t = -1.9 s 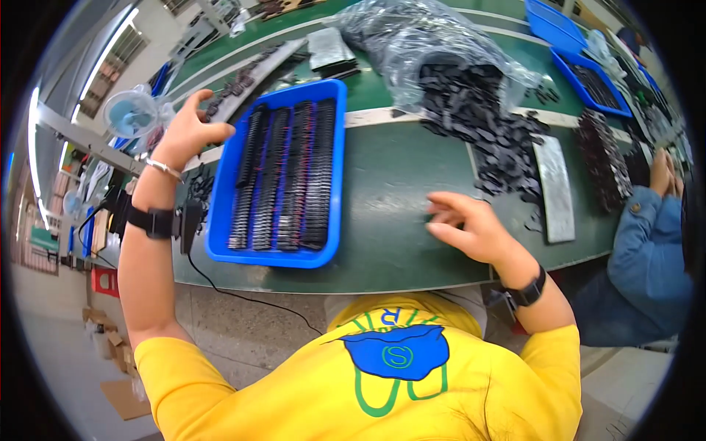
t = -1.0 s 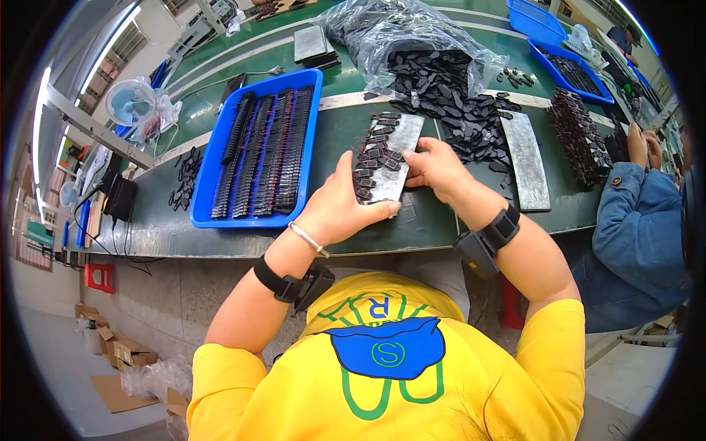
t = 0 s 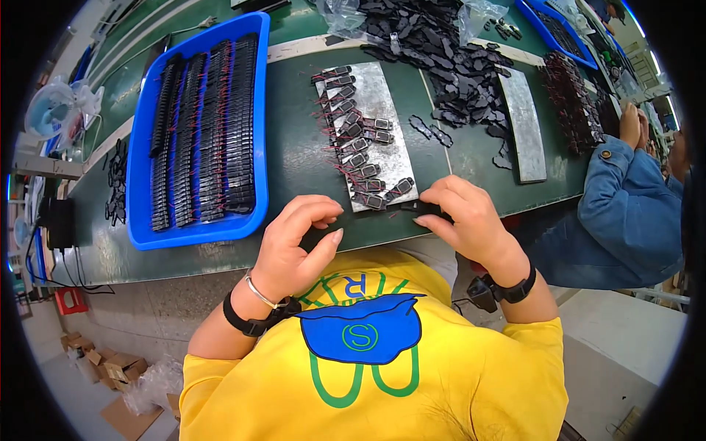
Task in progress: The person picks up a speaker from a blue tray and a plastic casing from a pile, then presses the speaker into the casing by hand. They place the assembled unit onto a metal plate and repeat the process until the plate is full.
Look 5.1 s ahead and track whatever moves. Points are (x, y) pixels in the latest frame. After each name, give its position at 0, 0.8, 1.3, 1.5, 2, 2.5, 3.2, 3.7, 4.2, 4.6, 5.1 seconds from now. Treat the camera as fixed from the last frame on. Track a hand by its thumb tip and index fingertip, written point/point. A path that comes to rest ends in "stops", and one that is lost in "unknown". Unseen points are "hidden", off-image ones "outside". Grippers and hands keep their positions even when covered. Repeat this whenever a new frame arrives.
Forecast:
small speaker with red wires: (424, 207) (393, 239) (384, 230) (387, 234) (383, 238) (377, 236) (375, 240) (372, 242) (373, 260) (364, 253) (366, 255)
left hand: (335, 233)/(338, 206) (373, 243)/(376, 211) (369, 232)/(372, 221) (370, 236)/(372, 223) (378, 250)/(382, 241) (359, 241)/(362, 229) (365, 230)/(369, 232) (360, 231)/(365, 237) (346, 239)/(349, 246) (335, 237)/(340, 239) (339, 236)/(343, 239)
right hand: (426, 217)/(427, 199) (404, 245)/(400, 239) (390, 243)/(391, 219) (391, 244)/(394, 221) (393, 250)/(390, 231) (395, 248)/(393, 234) (402, 258)/(391, 236) (395, 255)/(390, 242) (446, 152)/(447, 133) (447, 149)/(446, 136) (443, 144)/(442, 134)

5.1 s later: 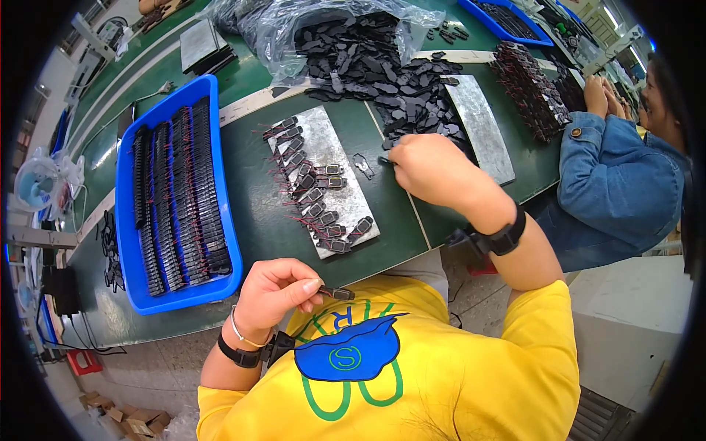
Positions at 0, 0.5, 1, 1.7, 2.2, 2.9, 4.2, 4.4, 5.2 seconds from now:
small speaker with red wires: (342, 294) (344, 292) (343, 284) (346, 271) (345, 272) (353, 266) (341, 276) (340, 279) (345, 293)
black plastic casing: (387, 162) (414, 180) (420, 181) (412, 202) (409, 199) (361, 276) (339, 278) (337, 280) (341, 298)
left hand: (312, 282)/(318, 284) (316, 281)/(320, 283) (315, 274)/(320, 277) (317, 266)/(323, 268) (316, 267)/(322, 269) (325, 259)/(332, 264) (337, 291)/(332, 278) (334, 290)/(329, 280) (334, 304)/(330, 293)
right hand: (402, 170)/(400, 160) (422, 187)/(417, 174) (425, 183)/(424, 173) (420, 202)/(417, 187) (420, 202)/(417, 186) (375, 274)/(370, 261) (362, 281)/(354, 268) (365, 287)/(355, 271) (355, 303)/(349, 287)

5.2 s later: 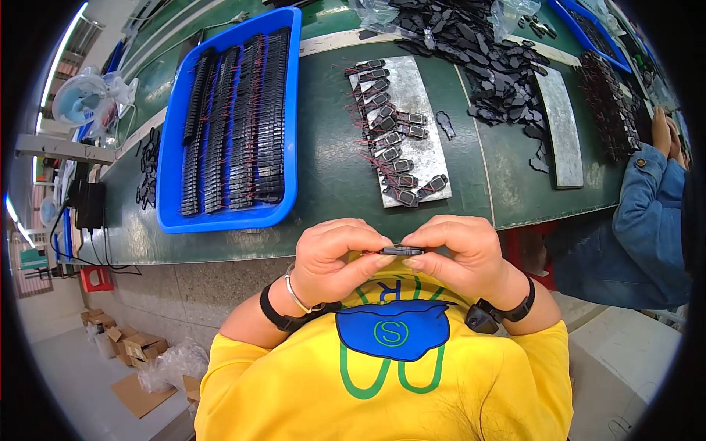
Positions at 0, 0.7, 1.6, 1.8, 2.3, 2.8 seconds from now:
small speaker with red wires: (402, 250) (403, 248) (405, 254) (383, 275) (187, 150) (193, 142)
black plastic casing: (402, 251) (403, 248) (405, 254) (383, 275) (187, 150) (193, 142)
left hand: (386, 259)/(386, 245) (391, 260)/(388, 242) (389, 260)/(392, 250) (361, 280)/(365, 272) (184, 160)/(182, 152) (187, 152)/(182, 145)
right hand: (409, 264)/(408, 244) (412, 258)/(413, 241) (414, 263)/(415, 249) (396, 276)/(390, 268) (475, 217)/(473, 207) (487, 212)/(486, 206)

